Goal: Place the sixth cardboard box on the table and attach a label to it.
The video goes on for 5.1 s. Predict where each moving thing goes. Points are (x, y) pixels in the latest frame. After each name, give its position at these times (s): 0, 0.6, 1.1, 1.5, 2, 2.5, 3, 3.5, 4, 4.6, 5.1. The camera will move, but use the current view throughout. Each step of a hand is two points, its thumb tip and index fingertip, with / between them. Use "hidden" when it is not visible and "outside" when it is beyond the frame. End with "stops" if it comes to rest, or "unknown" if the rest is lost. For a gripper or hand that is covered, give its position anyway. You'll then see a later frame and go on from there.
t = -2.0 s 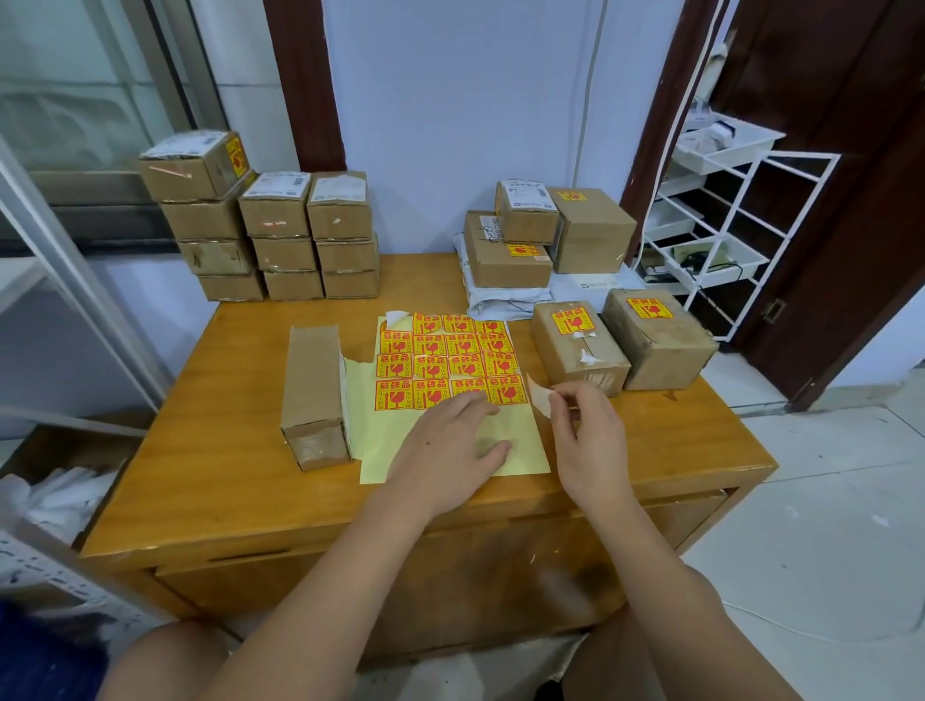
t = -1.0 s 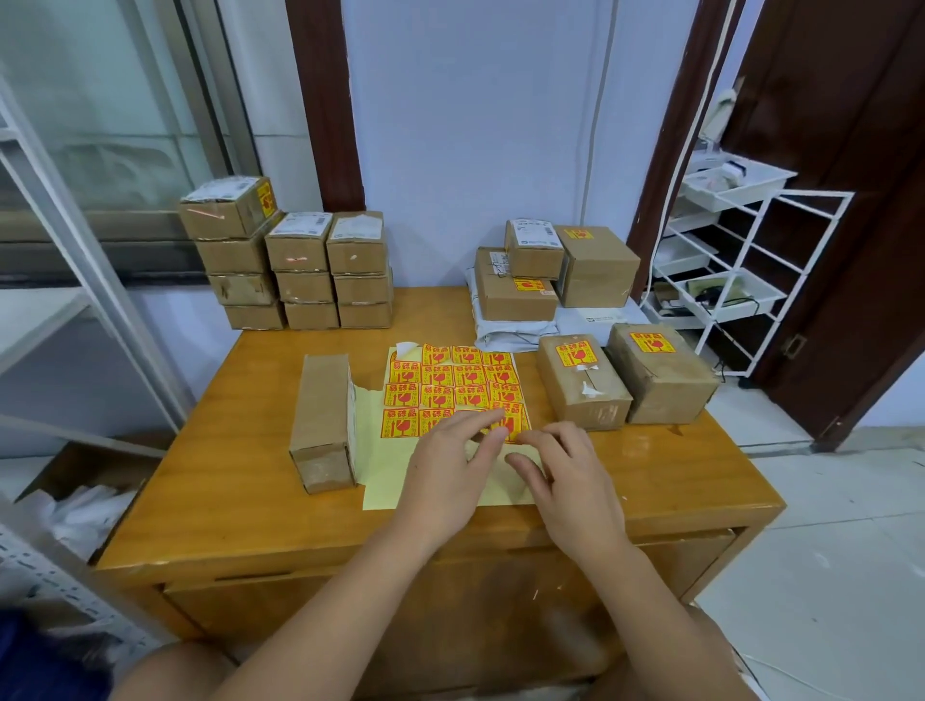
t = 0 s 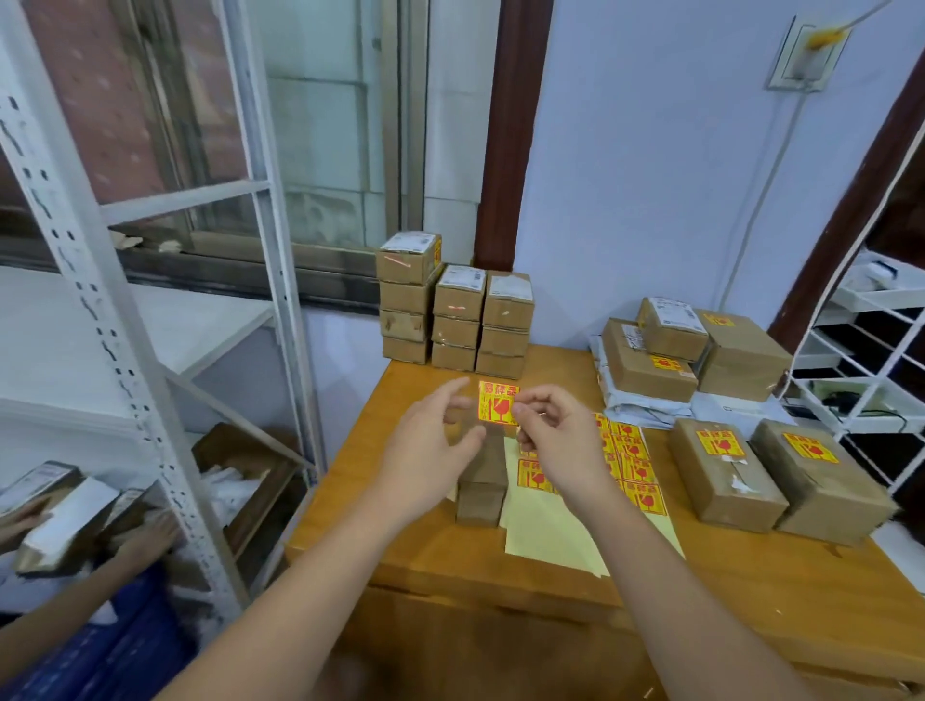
yellow and red fragile sticker: (497, 403) (480, 408) (480, 411) (481, 412) (483, 414) (484, 415) (482, 416) (482, 416) (483, 414) (476, 417) (474, 416)
left hand: (483, 425)/(467, 372) (504, 435)/(465, 390) (501, 436)/(460, 390) (500, 435)/(479, 396) (499, 434)/(474, 399) (501, 436)/(475, 402) (501, 437)/(477, 403) (502, 437)/(477, 404) (481, 391)/(477, 390) (468, 389)/(476, 393) (478, 414)/(464, 392)
right hand: (517, 409)/(514, 404) (497, 403)/(494, 400) (492, 406)/(491, 403) (492, 407)/(490, 404) (506, 387)/(505, 389) (482, 392)/(481, 400) (482, 397)/(485, 399) (482, 405)/(484, 401) (484, 404)/(495, 393) stops

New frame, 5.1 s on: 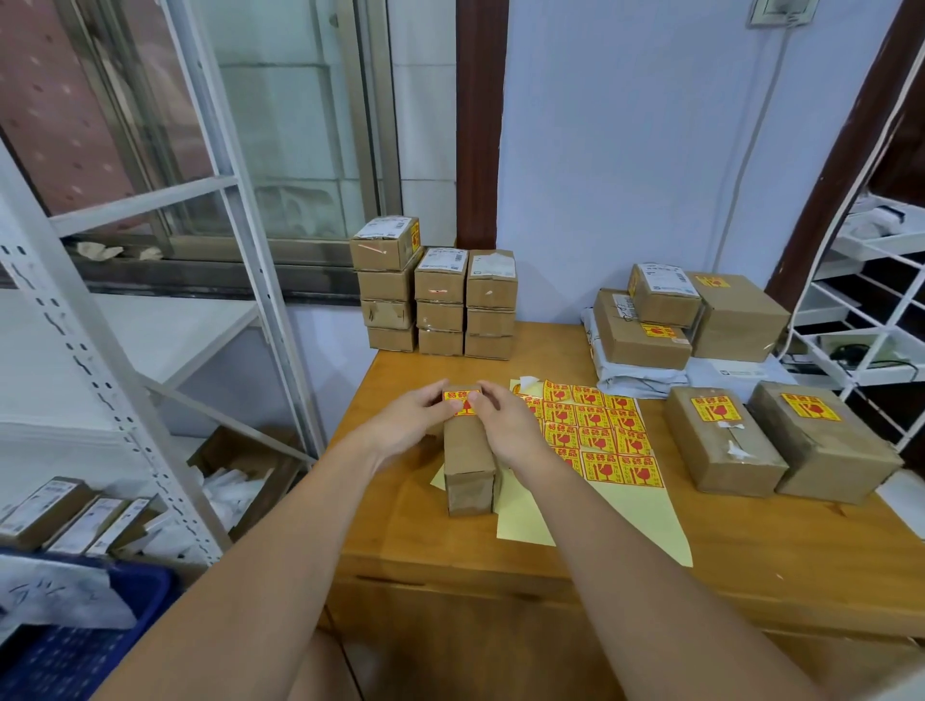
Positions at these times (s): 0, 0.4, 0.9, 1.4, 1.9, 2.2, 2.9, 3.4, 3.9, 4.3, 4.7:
long cardboard box with white shipping label: (468, 454) (469, 455) (464, 457) (468, 455) (474, 458) (476, 458) (487, 456) (486, 455) (472, 445) (461, 434) (532, 394)
yellow and red fragile sticker: (460, 402) (457, 400) (459, 402) (461, 406) (461, 406) (461, 406) (464, 408) (463, 407) (453, 404) (446, 397) (514, 369)
left hand: (462, 399)/(450, 378) (465, 396)/(449, 379) (472, 400)/(448, 380) (454, 400)/(442, 376) (449, 406)/(438, 380) (450, 405)/(437, 378) (462, 405)/(439, 377) (445, 403)/(437, 380) (438, 398)/(424, 378) (424, 397)/(425, 369) (503, 403)/(498, 379)
right hand: (475, 387)/(480, 379) (474, 389)/(476, 378) (477, 390)/(478, 381) (480, 390)/(479, 382) (476, 396)/(479, 381) (483, 397)/(477, 384) (466, 375)/(478, 398) (474, 383)/(467, 388) (477, 406)/(473, 408) (459, 436)/(479, 399) (527, 406)/(548, 355)

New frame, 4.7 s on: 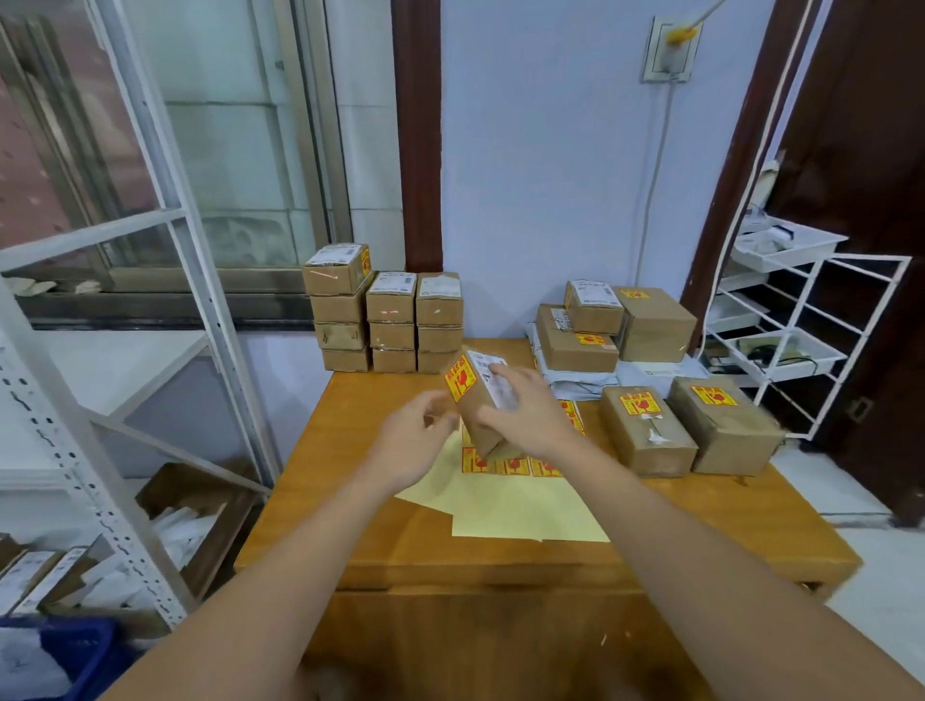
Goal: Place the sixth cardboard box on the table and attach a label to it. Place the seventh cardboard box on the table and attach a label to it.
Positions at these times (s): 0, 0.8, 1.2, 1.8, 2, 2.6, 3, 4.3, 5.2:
long cardboard box with white shipping label: (486, 405) (643, 409) (651, 407) (663, 400) stops
cardboard box with red streak on its end: (337, 269) (337, 269) (337, 269) (337, 269) (337, 269) (348, 265) (350, 243) (344, 301) (347, 436)
cardboard box with torn white label: (439, 298) (439, 298) (439, 298) (439, 298) (439, 298) (434, 290) (436, 293) (452, 290) (434, 397)
yellow and red fragile sticker: (461, 377) (614, 384) (617, 382) hidden hidden hidden hidden hidden (614, 385)
left hand: (453, 409)/(448, 388) (519, 447)/(514, 431) (501, 443)/(496, 430) (379, 314)/(362, 295) (353, 265)/(325, 244) (371, 258)/(354, 245) (375, 251)/(357, 222) (366, 324)/(352, 276) (384, 430)/(349, 399)
right hand: (474, 410)/(492, 364) (621, 393)/(647, 371) (619, 393)/(652, 373) (456, 323)/(464, 299) (418, 304)/(425, 282) (416, 294)/(417, 276) (431, 285)/(432, 268) (432, 277)/(463, 264) (409, 397)/(442, 374)

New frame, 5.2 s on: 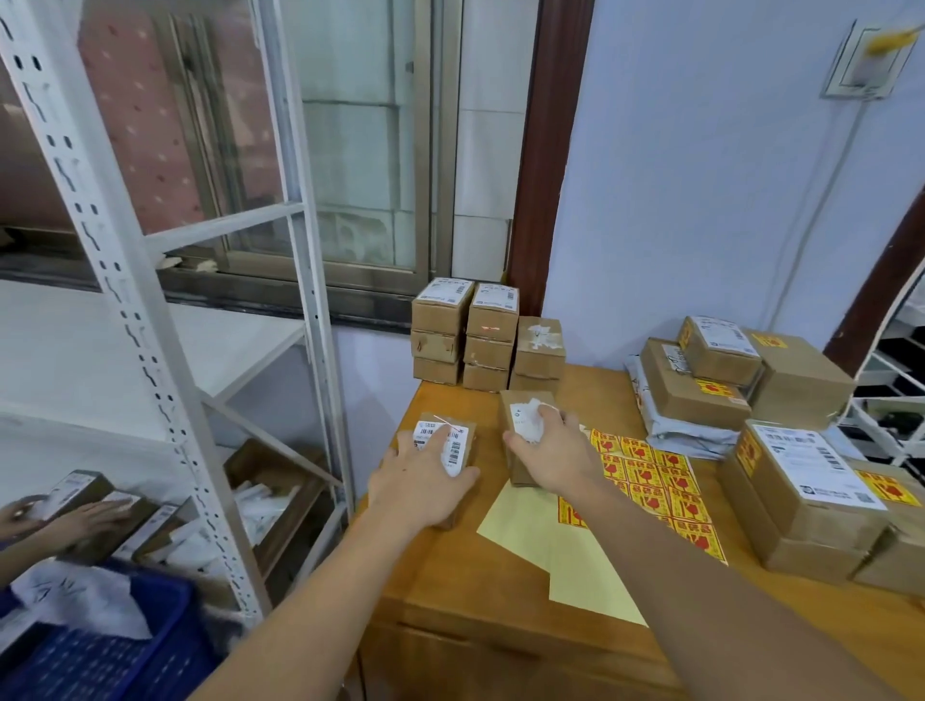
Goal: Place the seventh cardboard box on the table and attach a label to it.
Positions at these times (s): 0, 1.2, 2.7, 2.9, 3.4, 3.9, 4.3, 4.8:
cardboard box with red streak on its end: (438, 460) (464, 475) (487, 497) stops
left hand: (479, 462)/(443, 420) (455, 456)/(447, 426) (637, 557)/(632, 521) (624, 560)/(611, 519) (626, 563)/(593, 499) (631, 568)/(588, 492) stops
right hand: (507, 428)/(541, 406) (464, 454)/(476, 437) (627, 590)/(623, 567) (638, 604)/(637, 575) (614, 550)/(607, 529) (599, 534)/(593, 535) (599, 534)/(597, 524) (600, 531)/(599, 517)

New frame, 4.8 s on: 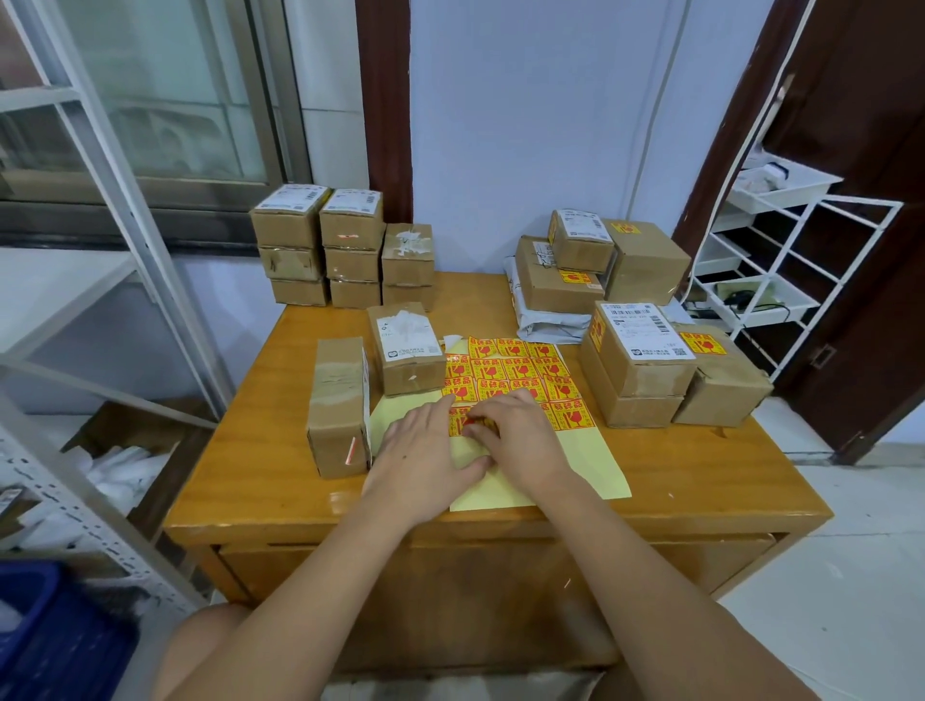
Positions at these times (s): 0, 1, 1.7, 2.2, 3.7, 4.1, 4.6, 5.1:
yellow and red fragile sticker: (462, 421) (466, 421) (470, 416) (483, 402) (347, 346) (346, 358) stops
left hand: (490, 447)/(452, 386) (489, 448)/(462, 404) (491, 455)/(447, 385) (483, 440)/(456, 396) (324, 366)/(300, 336) (351, 376)/(319, 347) (354, 378)/(313, 341) (348, 376)/(322, 341)
right hand: (467, 421)/(467, 409) (480, 409)/(477, 394) (493, 399)/(486, 401) (508, 392)/(503, 392) (355, 331)/(355, 323) (352, 342)/(360, 338) (348, 345)/(359, 338) (344, 348)/(355, 334)

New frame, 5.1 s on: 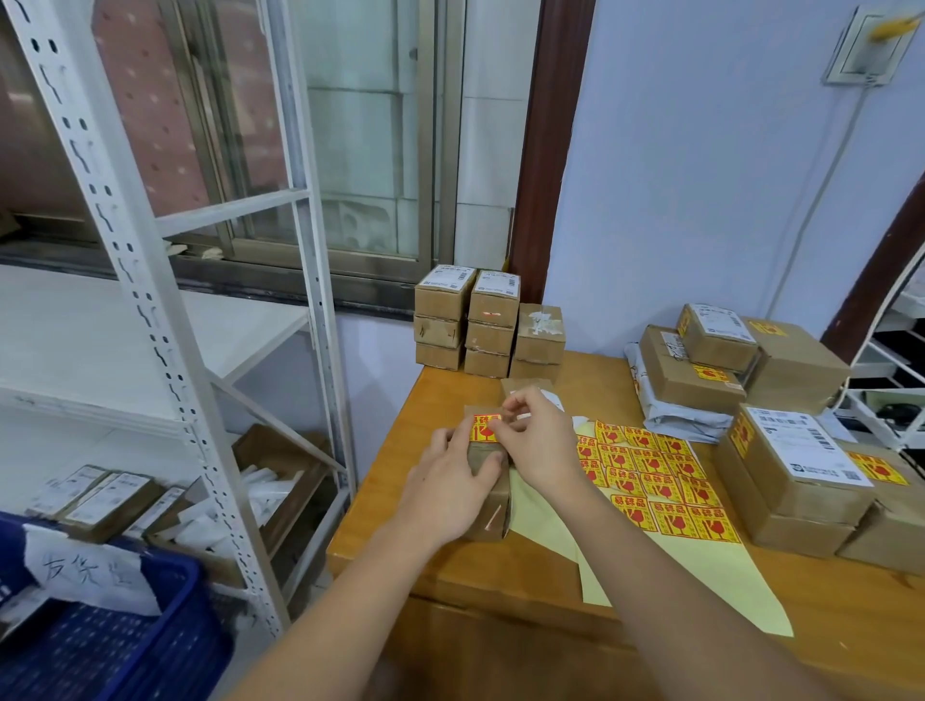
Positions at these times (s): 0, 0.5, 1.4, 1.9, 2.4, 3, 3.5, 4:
left hand: (495, 445)/(471, 408) (497, 456)/(475, 416) (498, 456)/(475, 415) (501, 455)/(475, 414) (497, 443)/(480, 415) (460, 430)/(477, 428) (482, 420)/(472, 405) (478, 408)/(475, 409)
right hand: (492, 418)/(503, 407) (477, 426)/(499, 403) (489, 417)/(490, 413) (489, 444)/(498, 408) (484, 434)/(499, 406) stops

